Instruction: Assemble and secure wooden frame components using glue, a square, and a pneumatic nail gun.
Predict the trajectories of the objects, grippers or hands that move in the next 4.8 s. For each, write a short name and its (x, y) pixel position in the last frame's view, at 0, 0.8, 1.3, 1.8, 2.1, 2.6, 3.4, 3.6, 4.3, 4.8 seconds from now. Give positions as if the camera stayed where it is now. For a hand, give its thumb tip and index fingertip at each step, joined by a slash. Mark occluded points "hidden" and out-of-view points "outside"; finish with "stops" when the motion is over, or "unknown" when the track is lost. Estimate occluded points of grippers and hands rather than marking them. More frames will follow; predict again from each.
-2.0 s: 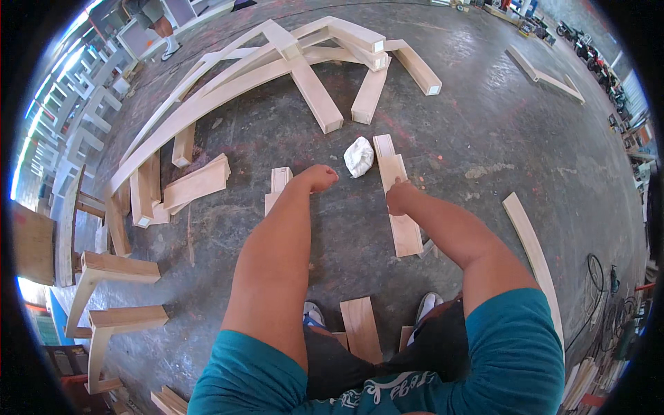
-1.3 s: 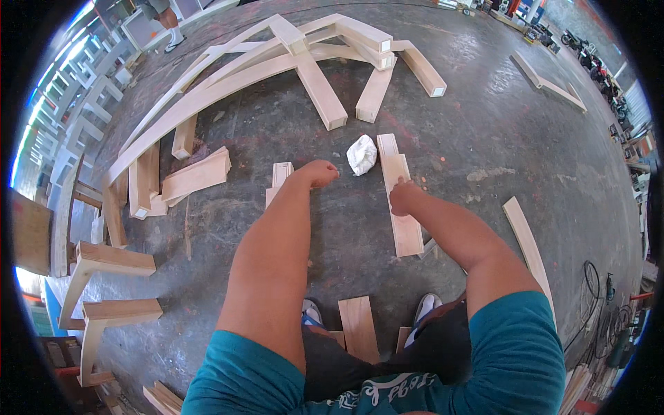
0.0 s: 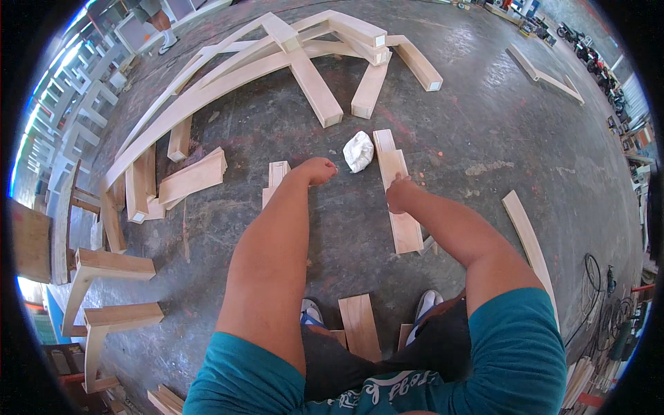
white plastic glue bag: (358, 151) (358, 151) (358, 151) (358, 151) (358, 151) (358, 151) (358, 151) (349, 146) (361, 173) (355, 178)
notched wooden leg: (276, 182) (276, 182) (276, 182) (276, 182) (276, 182) (276, 182) (284, 230) (277, 232) (285, 228) (284, 230)
left hand: (335, 173)/(333, 173) (339, 173)/(339, 174) (340, 169)/(339, 170) (341, 172)/(339, 173) (334, 171)/(332, 175) (333, 172)/(331, 171) (289, 203)/(267, 196) (282, 215)/(264, 201) (281, 216)/(258, 193) (290, 216)/(257, 194)
right hand: (397, 208)/(393, 192) (392, 203)/(392, 196) (397, 203)/(394, 192) (397, 205)/(395, 195) (390, 202)/(392, 196) (385, 209)/(388, 183) (388, 182)/(389, 176) (357, 163)/(362, 155) (381, 190)/(376, 186) (359, 183)/(375, 160)

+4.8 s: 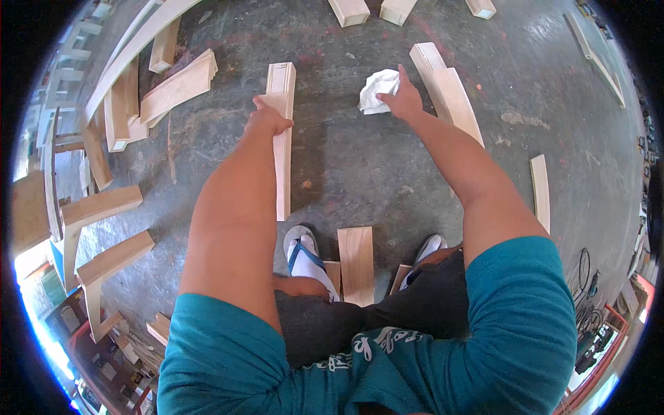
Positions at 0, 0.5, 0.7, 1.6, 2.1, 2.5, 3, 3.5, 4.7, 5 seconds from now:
white plastic glue bag: (378, 91) (379, 114) (402, 126) (403, 134) (406, 136) (380, 131) (379, 124) (427, 104) (470, 100) (518, 106)
notched wooden leg: (282, 142) (292, 133) (307, 133) (320, 135) (324, 138) (325, 138) (325, 138) (333, 134) (330, 129) (329, 127)
left hand: (291, 124)/(252, 98) (298, 126)/(269, 89) (312, 129)/(292, 84) (327, 135)/(314, 119) (336, 143)/(332, 119) (324, 141)/(320, 120) (334, 140)/(319, 122) (332, 140)/(322, 120) (328, 143)/(322, 121) (327, 135)/(317, 114)
right hand: (379, 95)/(402, 71) (383, 105)/(398, 106) (404, 110)/(419, 116) (397, 139)/(402, 113) (390, 129)/(397, 117) (362, 118)/(373, 110) (369, 103)/(382, 102) (412, 74)/(427, 74) (463, 78)/(476, 80) (477, 103)/(508, 85)

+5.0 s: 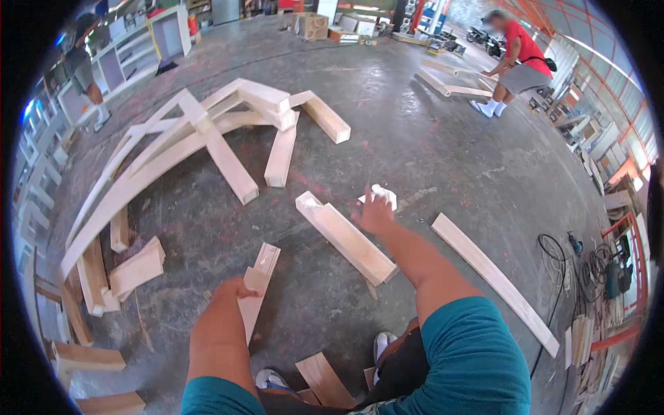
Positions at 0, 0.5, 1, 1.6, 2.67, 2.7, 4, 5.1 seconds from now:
notched wooden leg: (255, 290) (253, 302) (247, 303) (247, 303) (240, 307) (238, 309) (246, 303) (229, 320)
notched wooden leg: (347, 238) (352, 240) (428, 259) (428, 259) (441, 248) stops
long flat wooden plank: (498, 280) (498, 280) (498, 280) (486, 274) (492, 264) (492, 264) (491, 262) (381, 200)
left hand: (260, 298)/(247, 283) (245, 298)/(240, 286) (228, 291)/(218, 283) (217, 285)/(206, 278) (237, 314)/(216, 283) (238, 313)/(217, 283) (242, 308)/(217, 279) (234, 336)/(217, 307)
right hand: (354, 219)/(371, 187) (350, 265)/(361, 231) (460, 267)/(464, 259) (479, 281)/(492, 264) (439, 267)/(451, 245) (432, 272)/(442, 251) (478, 274)/(483, 250) (391, 199)/(390, 152)

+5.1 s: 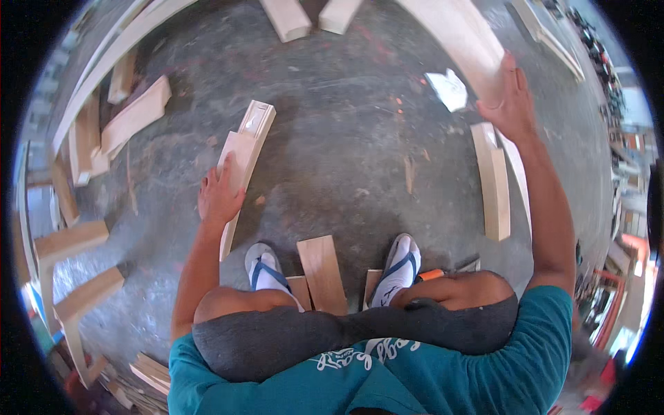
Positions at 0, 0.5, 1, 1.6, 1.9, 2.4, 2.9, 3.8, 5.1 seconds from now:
notched wooden leg: (241, 171) (195, 218) (176, 244) (175, 251) (177, 245) (187, 236) (183, 240) (185, 245) (195, 242)
long flat wooden plank: (496, 93) (288, 98) (281, 124) (277, 131) (288, 127) (318, 126) (322, 130) (320, 159) (326, 157)
left hand: (240, 192)/(230, 153) (208, 231)/(185, 208) (185, 214)/(156, 204) (181, 195)/(154, 197) (181, 193)/(157, 195) (178, 201)/(157, 198) (172, 208)/(151, 205) (189, 209)/(167, 202) (217, 194)/(188, 187)
right hand: (488, 100)/(511, 55) (306, 113)/(263, 69) (272, 146)/(231, 114) (264, 160)/(224, 127) (264, 157)/(228, 125) (261, 170)/(223, 138) (248, 181)/(211, 145) (271, 193)/(243, 154) (319, 186)/(285, 139)

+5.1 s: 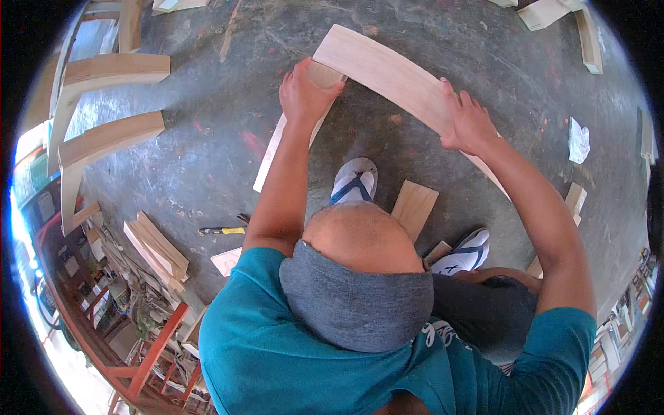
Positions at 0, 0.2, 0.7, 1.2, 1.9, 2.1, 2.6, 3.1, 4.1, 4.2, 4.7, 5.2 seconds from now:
notched wooden leg: (287, 122) (287, 124) (292, 121) (296, 123) (299, 107) (290, 106) (297, 120) (297, 120) (297, 120) (297, 120) (297, 120) (295, 137)
orange pneumatic nail gun: hidden hidden hidden hidden (465, 288) (465, 288) (480, 281) (635, 198) (581, 123) (578, 113) (461, 54) (380, 59)
left hand: (340, 86)/(308, 61) (341, 87)/(310, 62) (342, 86)/(309, 63) (342, 85)/(310, 62) (309, 72)/(282, 52) (298, 69)/(271, 48) (324, 61)/(284, 33) (537, 221)/(566, 203) (500, 188)/(537, 156) (500, 186)/(536, 161) (389, 92)/(367, 63) (328, 73)/(317, 61)
right hand: (450, 142)/(446, 80) (450, 142)/(446, 79) (453, 137)/(446, 79) (448, 142)/(449, 79) (505, 293)/(508, 293) (468, 298)/(470, 301) (465, 290)/(472, 288) (648, 202)/(635, 182) (590, 136)/(575, 124) (589, 131)/(575, 117) (469, 62)/(477, 65) (381, 71)/(395, 71)

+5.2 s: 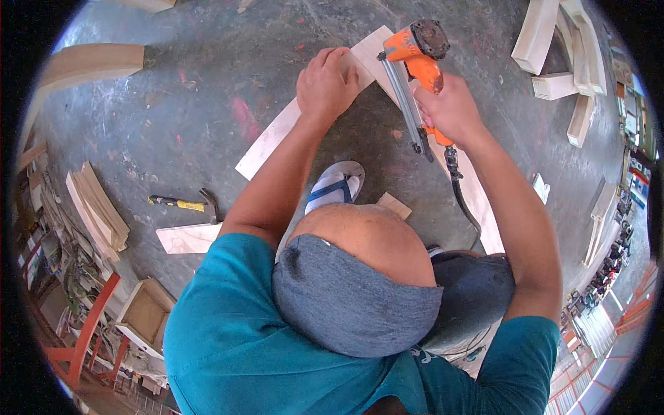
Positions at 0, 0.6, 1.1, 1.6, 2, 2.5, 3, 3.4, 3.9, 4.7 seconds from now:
notched wooden leg: (293, 119) (291, 118) (293, 116) (284, 129) (314, 94) (285, 84) (256, 70) (297, 104) (308, 113) (308, 113)
metal try square: (446, 308) (446, 308) (446, 308) (446, 308) (446, 308) (446, 308) (425, 316) (446, 303) (524, 243) (369, 116)
orange pneumatic nail gun: (418, 78) (463, 66) (479, 102) (471, 102) (472, 117) stops
left hand: (353, 67)/(346, 50) (362, 73)/(343, 50) (367, 86)/(344, 50) (368, 85)/(345, 55) (318, 102)/(311, 75) (316, 53)/(313, 28) (298, 39)/(288, 20) (331, 65)/(314, 41) (406, 167)/(397, 169) (325, 143)/(326, 140)
right hand: (414, 89)/(422, 92) (459, 83)/(468, 80) (487, 119)/(493, 108) (464, 117)/(473, 91) (481, 127)/(486, 109) (497, 300)/(500, 298) (429, 291)/(422, 299) (446, 288)/(443, 285) (533, 262)/(515, 275) (338, 122)/(337, 129)

